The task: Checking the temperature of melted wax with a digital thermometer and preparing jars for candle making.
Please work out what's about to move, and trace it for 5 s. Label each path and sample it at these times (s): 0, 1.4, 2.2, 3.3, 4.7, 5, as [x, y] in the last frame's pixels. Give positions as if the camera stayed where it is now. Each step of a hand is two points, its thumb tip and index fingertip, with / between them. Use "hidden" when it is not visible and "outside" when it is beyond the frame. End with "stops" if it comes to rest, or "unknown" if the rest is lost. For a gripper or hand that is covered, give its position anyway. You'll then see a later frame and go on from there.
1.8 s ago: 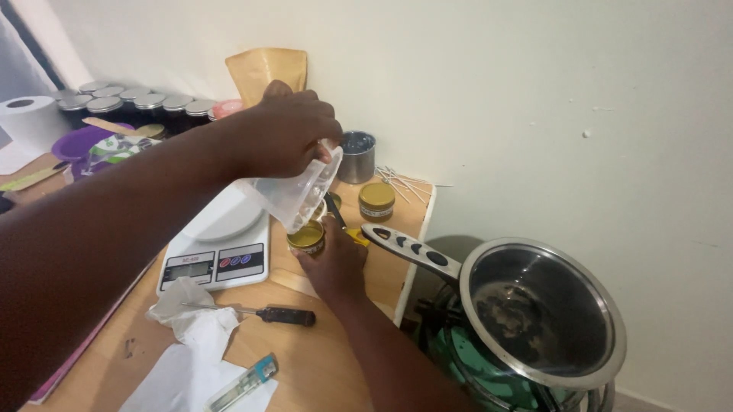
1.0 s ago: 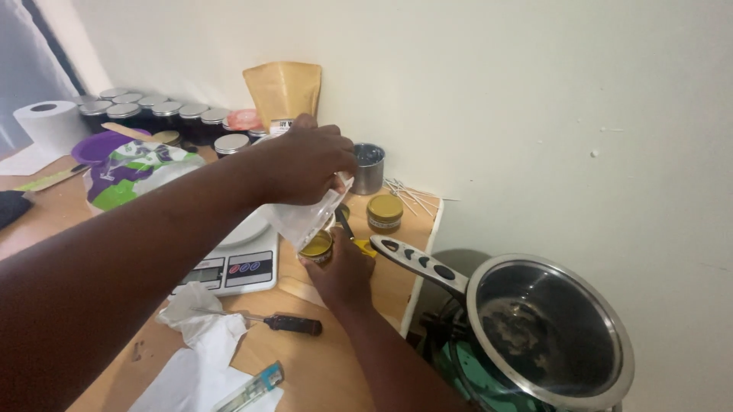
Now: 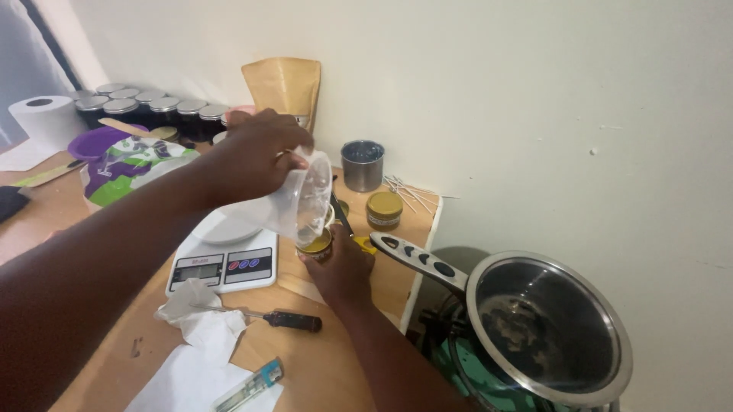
clear plastic measuring jug: [289, 201] [251, 200] [212, 177] stops
gold tin lid: [342, 208] [342, 208] [342, 208] [342, 208] [328, 161] [329, 150]
left hand: [308, 164]/[309, 150] [200, 162]/[212, 170] [148, 167]/[150, 164] [293, 257]/[284, 234] stops
right hand: [306, 260]/[331, 229] [303, 256]/[329, 232] [302, 255]/[329, 228] [326, 193]/[329, 182] [330, 153]/[340, 145] [340, 134]/[321, 150]

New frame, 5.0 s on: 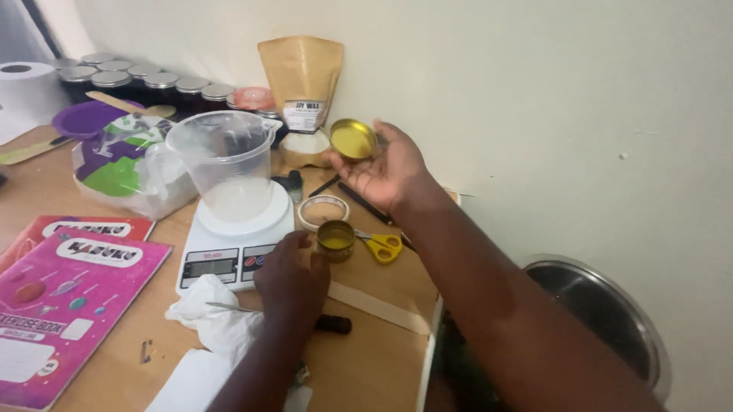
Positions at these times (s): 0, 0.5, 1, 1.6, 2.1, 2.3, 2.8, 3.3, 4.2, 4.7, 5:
gold tin lid: [354, 141] [357, 191] [338, 229] [334, 231] [331, 234] [329, 236] [326, 236] [327, 239] [334, 230] stops
black pen-like probe cover: [364, 203] [364, 203] [364, 203] [364, 203] [364, 203] [364, 203] [364, 203] [364, 203] [349, 191] [316, 186] [316, 188]
left hand: [318, 254]/[306, 235] [316, 256]/[306, 236] [306, 262]/[306, 234] [314, 270]/[326, 231] [318, 263]/[326, 231] [320, 266]/[326, 228] [321, 264]/[323, 228] [319, 265]/[324, 230] [302, 262]/[310, 228] [306, 266]/[312, 233] [305, 264]/[313, 233]
right hand: [375, 124]/[349, 140] [378, 173]/[362, 178] [323, 245]/[337, 198] [319, 250]/[335, 202] [320, 248]/[325, 219] [324, 248]/[322, 222] [325, 248]/[322, 222] [326, 249]/[322, 223] [356, 202]/[365, 199] [320, 195]/[324, 178] [325, 175]/[326, 179]

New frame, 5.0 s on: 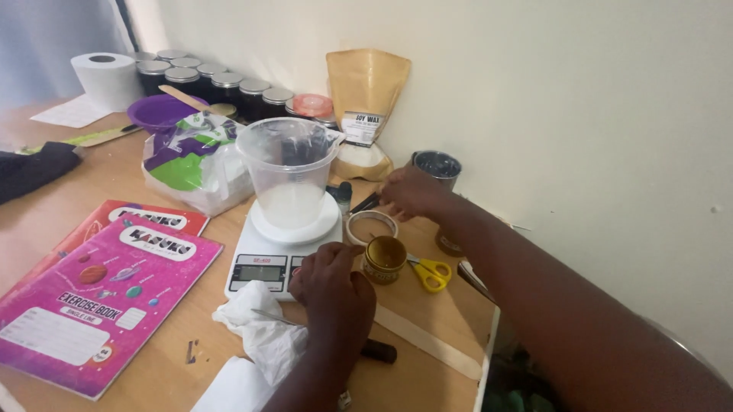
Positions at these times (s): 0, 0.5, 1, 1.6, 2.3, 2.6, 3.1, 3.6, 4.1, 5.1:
small gold candle tin: [384, 263] [389, 264] [392, 264] [393, 266] [411, 270] [411, 270] [385, 271] hidden hidden [394, 274]
gold tin lid: [385, 252] [390, 253] [391, 254] [392, 254] [405, 257] [405, 257] [384, 257] [380, 251] [377, 246] [396, 265]
black pen-like probe cover: [368, 204] [385, 197] stops
crumpled white tissue: [260, 326] [260, 326] [260, 326] [260, 326] [287, 362] [293, 257] [386, 243] [392, 233] [395, 239] [382, 241]
left hand: [352, 283]/[364, 252] [379, 284]/[380, 247] [376, 292]/[382, 251] [374, 293]/[381, 250] [283, 250]/[308, 222] [256, 311]/[292, 221] [401, 270]/[365, 222] [396, 273]/[366, 233] [388, 278]/[365, 230] [395, 256]/[378, 233]
right hand: [380, 193]/[379, 196] [394, 245]/[400, 244] [396, 248]/[401, 246] [395, 249]/[411, 251] [291, 352]/[290, 332] [312, 263]/[321, 265] [396, 252]/[393, 242] [386, 270]/[374, 251] [394, 276]/[380, 268] [401, 251]/[391, 239]

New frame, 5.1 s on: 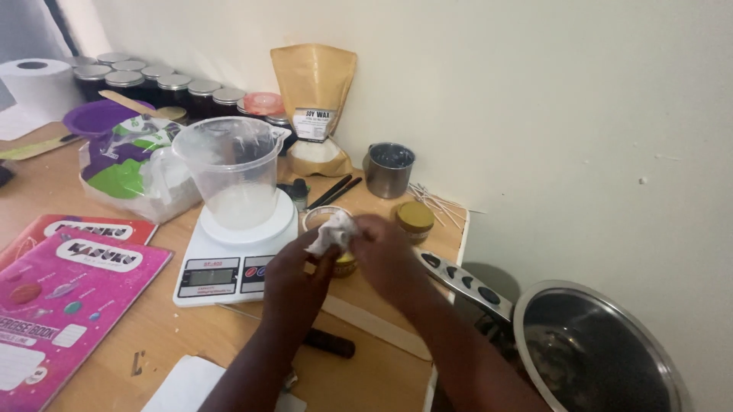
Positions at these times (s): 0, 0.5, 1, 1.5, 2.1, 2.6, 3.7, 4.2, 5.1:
small gold candle tin: [342, 264] [334, 257] hidden hidden [337, 255] [330, 256] [332, 258] [331, 258] [354, 228]
gold tin lid: [344, 255] [336, 247] hidden hidden [338, 245] [332, 245] [333, 247] [333, 245] [356, 218]
crumpled white tissue: [332, 233] [346, 225] [322, 250] [325, 245] [290, 249] hidden hidden hidden hidden
left hand: [343, 247]/[326, 226] [357, 263]/[320, 223] [337, 264]/[317, 240] [342, 264]/[311, 208] [295, 229]/[308, 241] [286, 234]/[288, 278] stops
right hand: [349, 242]/[340, 231] [349, 225]/[341, 217] [328, 267]/[324, 252] [333, 243]/[329, 231] [347, 217]/[341, 212] [348, 275]/[315, 238] [354, 274]/[318, 249] [355, 272]/[318, 247] [373, 246]/[336, 221]

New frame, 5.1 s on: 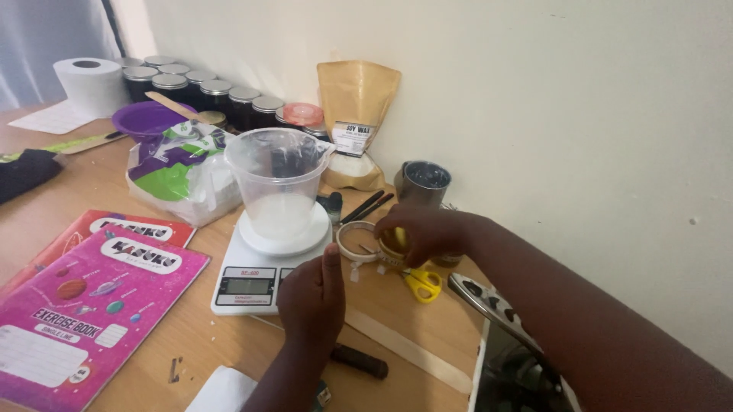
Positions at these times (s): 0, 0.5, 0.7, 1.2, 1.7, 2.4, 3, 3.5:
small gold candle tin: [393, 247] [411, 227] [411, 223] [408, 229] [408, 230] [417, 231] stops
gold tin lid: [395, 237] [414, 215] [413, 213] [410, 219] [409, 220] [419, 222] stops
crumpled white tissue: hidden hidden hidden hidden hidden [358, 259] [424, 255] [424, 255]
black digital probe thermometer: [356, 360] [356, 360] [356, 360] [356, 360] [356, 360] [356, 360] [357, 359] [414, 300]
left hand: [332, 249]/[331, 295] [330, 249]/[333, 294] [331, 249]/[330, 295] [333, 248]/[329, 295] [330, 248]/[335, 293] [351, 271]/[347, 226] [301, 254]/[335, 235] [299, 264]/[326, 252]
right hand: [411, 267]/[375, 238] [429, 243]/[396, 214] [424, 241]/[395, 211] [423, 243]/[392, 215] [423, 239]/[387, 205] [354, 265]/[352, 247] [346, 380]/[329, 348] [419, 299]/[409, 314]

